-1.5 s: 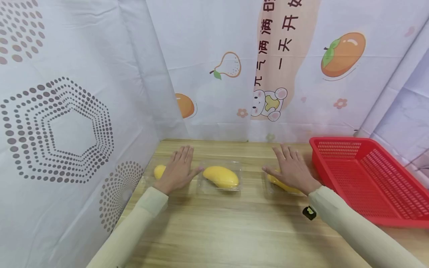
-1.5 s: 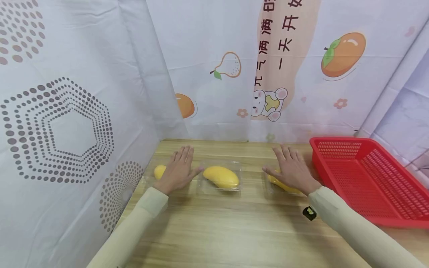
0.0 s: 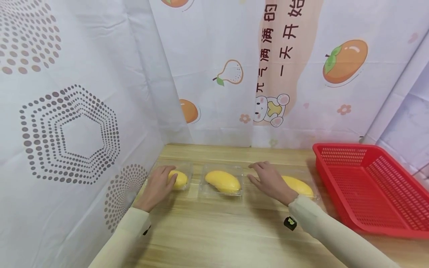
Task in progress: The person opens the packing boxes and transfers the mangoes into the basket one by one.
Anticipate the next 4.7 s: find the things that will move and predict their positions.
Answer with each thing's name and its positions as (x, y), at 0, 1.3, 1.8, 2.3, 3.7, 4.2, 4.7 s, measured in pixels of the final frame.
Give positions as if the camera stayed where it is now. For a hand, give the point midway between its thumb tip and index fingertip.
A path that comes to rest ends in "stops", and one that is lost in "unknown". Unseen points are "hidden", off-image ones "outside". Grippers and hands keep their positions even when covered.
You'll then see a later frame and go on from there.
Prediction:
left hand: (173, 173) (145, 182) (139, 185) (137, 186) (144, 189) stops
right hand: (247, 173) (214, 176) (196, 180) (179, 187) (154, 198) (148, 197) (146, 196)

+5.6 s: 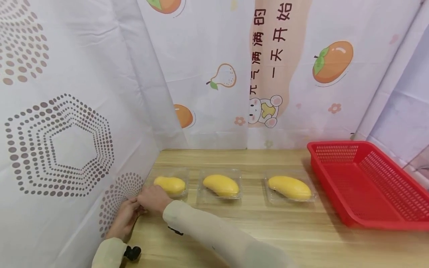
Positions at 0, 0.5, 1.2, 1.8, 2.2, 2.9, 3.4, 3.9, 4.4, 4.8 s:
right hand: (140, 203) (142, 203) (141, 202) (141, 202) (141, 202) (147, 195) (155, 194) (165, 193) (166, 191) (164, 189)

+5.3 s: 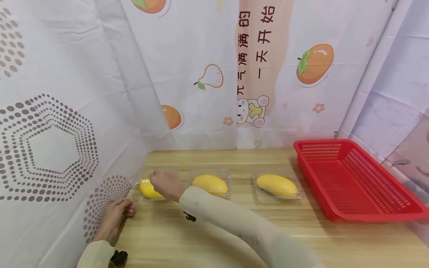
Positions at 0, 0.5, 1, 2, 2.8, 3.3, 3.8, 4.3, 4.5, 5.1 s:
right hand: (150, 185) (154, 171) (163, 154) (181, 163) (178, 169) (163, 180) (160, 197) stops

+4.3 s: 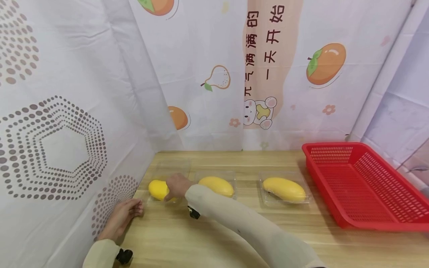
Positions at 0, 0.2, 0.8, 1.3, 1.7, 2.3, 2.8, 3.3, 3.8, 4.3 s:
yellow mango: (162, 190) (161, 189) (160, 189) (160, 188) (158, 183) (157, 179) (161, 175) (166, 171) (171, 169) (177, 168)
right hand: (165, 199) (165, 199) (164, 197) (164, 193) (162, 188) (163, 184) (167, 180) (172, 177) (177, 174) (183, 172)

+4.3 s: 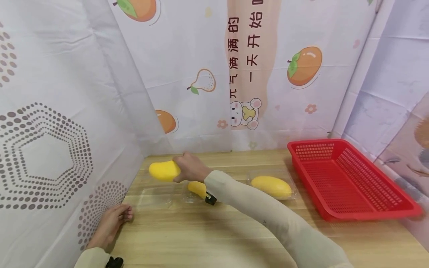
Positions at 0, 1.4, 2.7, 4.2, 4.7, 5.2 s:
yellow mango: (165, 170) (185, 165) (201, 162) (222, 157) (229, 154) (239, 151)
right hand: (171, 175) (190, 169) (206, 165) (228, 160) (235, 157) (244, 155)

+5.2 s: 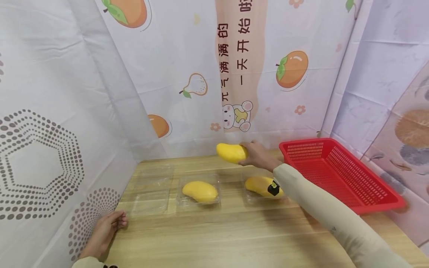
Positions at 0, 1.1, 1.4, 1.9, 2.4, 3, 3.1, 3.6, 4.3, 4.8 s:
yellow mango: (232, 153) (256, 152) (261, 150) (272, 148) (284, 145) (296, 144) (298, 146) (308, 152) (311, 161) (313, 167)
right hand: (237, 156) (261, 156) (267, 154) (278, 153) (289, 150) (301, 149) (303, 150) (313, 158) (316, 167) (319, 172)

